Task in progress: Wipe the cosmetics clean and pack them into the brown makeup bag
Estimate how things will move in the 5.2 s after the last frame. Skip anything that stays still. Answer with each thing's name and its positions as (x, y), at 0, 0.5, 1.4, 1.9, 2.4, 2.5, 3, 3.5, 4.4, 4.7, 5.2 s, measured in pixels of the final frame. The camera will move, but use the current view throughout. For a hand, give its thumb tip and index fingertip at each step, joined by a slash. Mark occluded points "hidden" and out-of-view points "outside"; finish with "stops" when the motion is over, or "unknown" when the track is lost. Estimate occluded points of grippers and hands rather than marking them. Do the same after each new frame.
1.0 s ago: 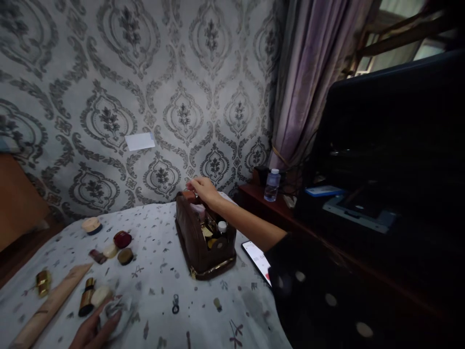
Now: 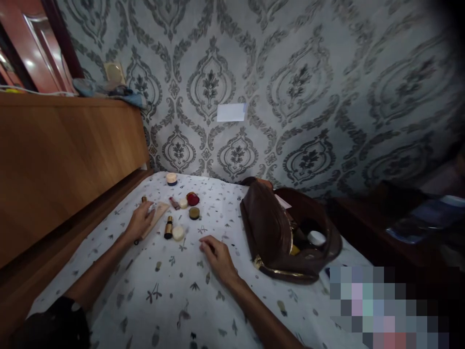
white wipe: (150, 208) (165, 183) (172, 221) (179, 259) (209, 265) (205, 258) (179, 267) (186, 263) (185, 265) (202, 271) (180, 260)
peach and blue jar: (171, 179) (171, 179) (185, 188) (197, 260) (210, 270) (207, 268) (195, 259) (199, 264) (195, 265) (206, 278) (190, 272)
left hand: (154, 208)/(157, 205) (163, 187)/(167, 184) (191, 188)/(187, 184) (184, 243)/(190, 242) (207, 281)/(218, 266) (201, 273)/(211, 259) (184, 254)/(189, 247) (193, 272)/(201, 255) (186, 264)/(192, 256) (204, 275)/(206, 266) (182, 261)/(183, 263)
right hand: (203, 243)/(198, 244) (203, 244)/(198, 244) (201, 244)/(201, 233) (195, 276)/(203, 253) (205, 273)/(202, 257) (201, 274)/(202, 258) (196, 277)/(200, 249) (195, 277)/(200, 247) (191, 281)/(197, 259) (197, 284)/(195, 263) (188, 286)/(195, 261)

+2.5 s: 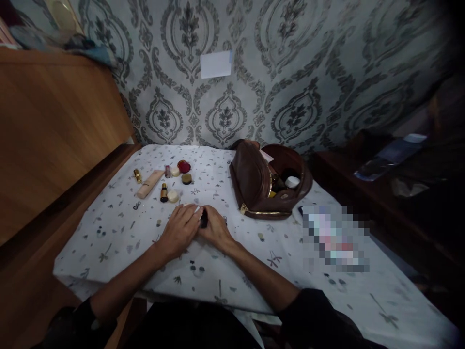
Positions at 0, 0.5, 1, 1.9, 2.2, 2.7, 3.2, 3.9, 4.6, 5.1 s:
white wipe: (198, 209) (177, 220) (182, 214) (182, 217) (197, 219) (177, 214) (195, 216) (172, 226) (188, 234) (171, 233)
peach and blue jar: (202, 218) (191, 213) (194, 216) (191, 217) (201, 225) (187, 223) (193, 229) (185, 234) (196, 233) (186, 231)
left hand: (196, 221)/(204, 210) (180, 209)/(184, 205) (189, 220)/(195, 207) (183, 216)/(187, 210) (198, 221)/(200, 215) (179, 214)/(180, 216) (194, 213)/(192, 219) (186, 236)/(179, 231) (191, 240)/(193, 228) (180, 208)/(180, 218)
right hand: (197, 224)/(197, 212) (193, 226)/(194, 204) (192, 225)/(194, 203) (189, 229)/(193, 213) (194, 230)/(190, 215) (186, 232)/(191, 214) (187, 239)/(190, 218) (186, 249)/(185, 221) (187, 249)/(185, 222) (189, 247)/(188, 219)

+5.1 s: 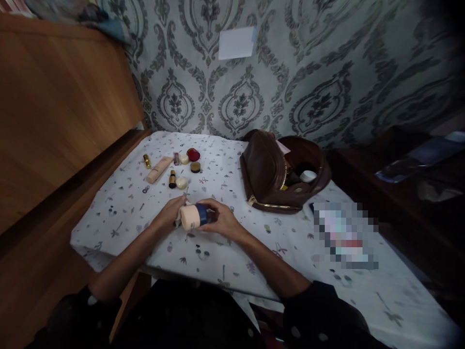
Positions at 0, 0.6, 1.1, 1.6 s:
white wipe: (179, 217) (187, 224) (185, 216) (207, 206)
peach and blue jar: (194, 216) (201, 206) (208, 207) (210, 213)
left hand: (189, 194)/(188, 204) (194, 198)/(202, 205) (188, 195)/(190, 208) (207, 213)/(211, 201)
right hand: (196, 231)/(196, 205) (199, 216)/(204, 195) (198, 219)/(203, 197) (200, 221)/(200, 207)

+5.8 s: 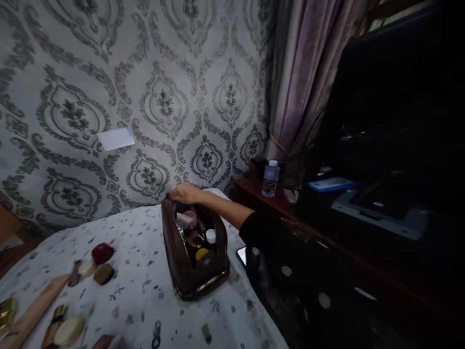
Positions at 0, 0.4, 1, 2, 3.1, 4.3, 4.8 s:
red jar with gold lid: (102, 253) (102, 253) (102, 253) (99, 255) outside outside outside
right hand: (176, 201)/(177, 201) (136, 279)/(140, 284) (109, 342)/(107, 342) outside outside/(82, 346) outside outside

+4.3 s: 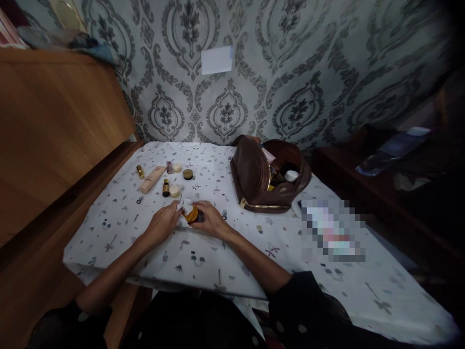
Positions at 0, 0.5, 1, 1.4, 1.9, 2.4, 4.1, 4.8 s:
white wipe: (184, 208) (194, 223) (201, 218) (190, 208) (179, 213) (184, 215) (178, 206) (182, 213)
red jar with gold lid: (195, 215) (194, 209) (193, 215) (191, 219) (194, 213) (197, 211) (187, 211) (197, 205)
left hand: (181, 210)/(181, 211) (177, 227)/(187, 211) (190, 221)/(194, 209) (185, 201)/(181, 214) (187, 213)/(184, 214) (187, 214)/(180, 207) (177, 202)/(184, 199) (182, 214)/(181, 207)
right hand: (189, 225)/(187, 211) (194, 220)/(189, 207) (193, 223)/(189, 213) (185, 228)/(187, 209) (190, 221)/(189, 207) (192, 225)/(188, 205) (189, 219)/(190, 203) (202, 201)/(194, 203)

